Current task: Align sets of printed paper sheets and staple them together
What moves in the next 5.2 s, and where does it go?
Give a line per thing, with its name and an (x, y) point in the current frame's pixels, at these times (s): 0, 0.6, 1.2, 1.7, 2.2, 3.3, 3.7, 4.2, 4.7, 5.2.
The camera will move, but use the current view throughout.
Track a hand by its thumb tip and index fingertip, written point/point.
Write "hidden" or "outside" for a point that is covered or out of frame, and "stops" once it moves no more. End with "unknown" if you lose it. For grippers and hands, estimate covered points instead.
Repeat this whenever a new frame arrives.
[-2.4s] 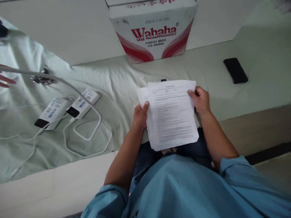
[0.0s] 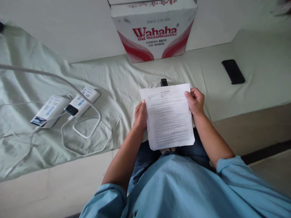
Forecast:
stack of printed paper sheets: (169, 116) (168, 116) (168, 116) (167, 116) (165, 110) (168, 110) (168, 116) (174, 127) (175, 128) (179, 125)
left hand: (145, 98)/(150, 103) (142, 98)/(149, 104) (147, 100)/(150, 102) (148, 101)/(149, 102) (144, 99)/(149, 99) (151, 111)/(152, 112) (155, 115)/(155, 116) (160, 115)/(162, 119) (159, 103)/(158, 110) (159, 98)/(159, 100)
right hand: (185, 91)/(189, 96) (184, 92)/(188, 97) (186, 89)/(186, 94) (184, 92)/(185, 95) (184, 100)/(181, 101) (193, 124)/(194, 133) (192, 138)/(190, 143) (199, 133)/(193, 127) (191, 107)/(189, 112) (189, 102)/(193, 108)

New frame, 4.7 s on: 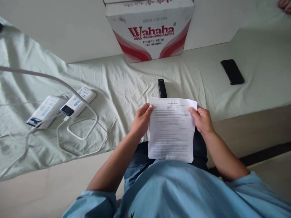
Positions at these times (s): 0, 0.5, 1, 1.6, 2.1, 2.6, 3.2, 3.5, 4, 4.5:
stack of printed paper sheets: (172, 130) (176, 126) (176, 126) (177, 128) (177, 128) (175, 126) (174, 126) (174, 126) (167, 132) (160, 132)
left hand: (154, 104)/(155, 112) (156, 99)/(156, 101) (157, 103)/(161, 101) (158, 104)/(163, 104) (154, 102)/(157, 103) (155, 99)/(156, 100) (154, 99)/(157, 100) (155, 100)/(157, 101) (155, 102)/(156, 104) (157, 104)/(155, 106)
right hand: (188, 108)/(187, 113) (187, 103)/(190, 109) (188, 98)/(189, 103) (186, 98)/(183, 96) (185, 97)/(184, 100) (182, 94)/(179, 97) (173, 99)/(158, 94) (172, 98)/(162, 92) (192, 109)/(192, 104) (161, 94)/(168, 85)

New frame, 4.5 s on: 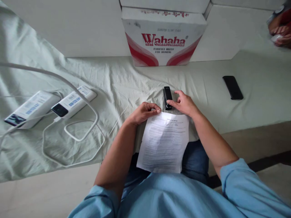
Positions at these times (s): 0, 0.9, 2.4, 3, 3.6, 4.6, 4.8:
stack of printed paper sheets: (164, 142) (166, 136) (173, 97) (173, 101) stops
black stapler: (167, 97) (166, 79) stops
left hand: (163, 113)/(160, 114) (160, 106)/(158, 109) (149, 79)/(154, 88) (150, 77)/(157, 85) (151, 80)/(156, 82) (154, 77)/(157, 83) (154, 77)/(157, 84)
right hand: (166, 101)/(172, 93) (184, 70)/(177, 81) (193, 81)/(194, 81) (190, 81)/(191, 81) (191, 82)/(193, 82) stops

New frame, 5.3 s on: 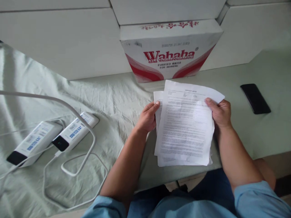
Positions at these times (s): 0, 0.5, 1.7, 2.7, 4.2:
stack of printed paper sheets: (186, 124) (188, 124) (184, 128) (185, 129) (195, 67)
left hand: (163, 100)/(163, 106) (158, 98)/(160, 104) (162, 100)/(163, 103) (167, 102)/(164, 108) (172, 106)/(166, 103)
right hand: (204, 100)/(205, 100) (211, 96)/(212, 99) (199, 101)/(199, 100) (203, 99)/(207, 95) (207, 105)/(205, 92)

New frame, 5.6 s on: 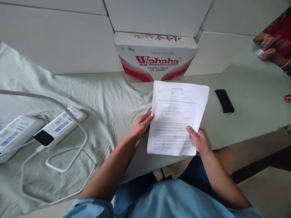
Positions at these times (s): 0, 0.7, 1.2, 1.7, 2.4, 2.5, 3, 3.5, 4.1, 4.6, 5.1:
stack of printed paper sheets: (176, 119) (168, 127) (168, 136) (167, 136) (171, 140) (170, 139) (168, 135) (167, 134) (159, 138) (148, 142) (146, 146)
left hand: (156, 114)/(158, 119) (157, 115)/(158, 123) (153, 110)/(152, 120) (150, 109)/(151, 118) (149, 111)/(147, 118) (149, 110)/(147, 116) (150, 105)/(148, 111) (150, 104)/(149, 111) (150, 104)/(147, 109) (143, 109)/(142, 111) (135, 115)/(137, 117)
right hand: (186, 126)/(182, 126) (187, 104)/(185, 109) (184, 107)/(182, 110) (183, 107)/(181, 111) (180, 109)/(181, 114) (180, 108)/(180, 112) (181, 105)/(180, 109) (172, 109)/(159, 99) (189, 105)/(191, 99) (173, 120)/(178, 107) (164, 122)/(167, 108)

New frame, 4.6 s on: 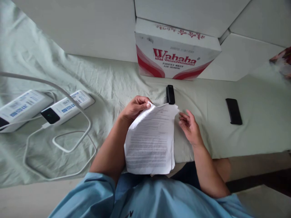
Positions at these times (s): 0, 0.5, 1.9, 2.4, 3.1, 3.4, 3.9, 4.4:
stack of printed paper sheets: (151, 139) (148, 142) (172, 114) (179, 113) (172, 117) stops
left hand: (152, 105)/(150, 107) (143, 111)/(143, 113) (153, 93)/(159, 100) (152, 93)/(160, 98) (155, 95)/(159, 101) (154, 93)/(161, 99) (159, 99)/(160, 101) (156, 95)/(160, 102)
right hand: (178, 121)/(184, 109) (169, 122)/(173, 108) (190, 104)/(189, 104) (203, 102)/(198, 101) (194, 105)/(195, 112) (194, 105)/(194, 112) (193, 105)/(192, 110) (192, 106)/(190, 107)

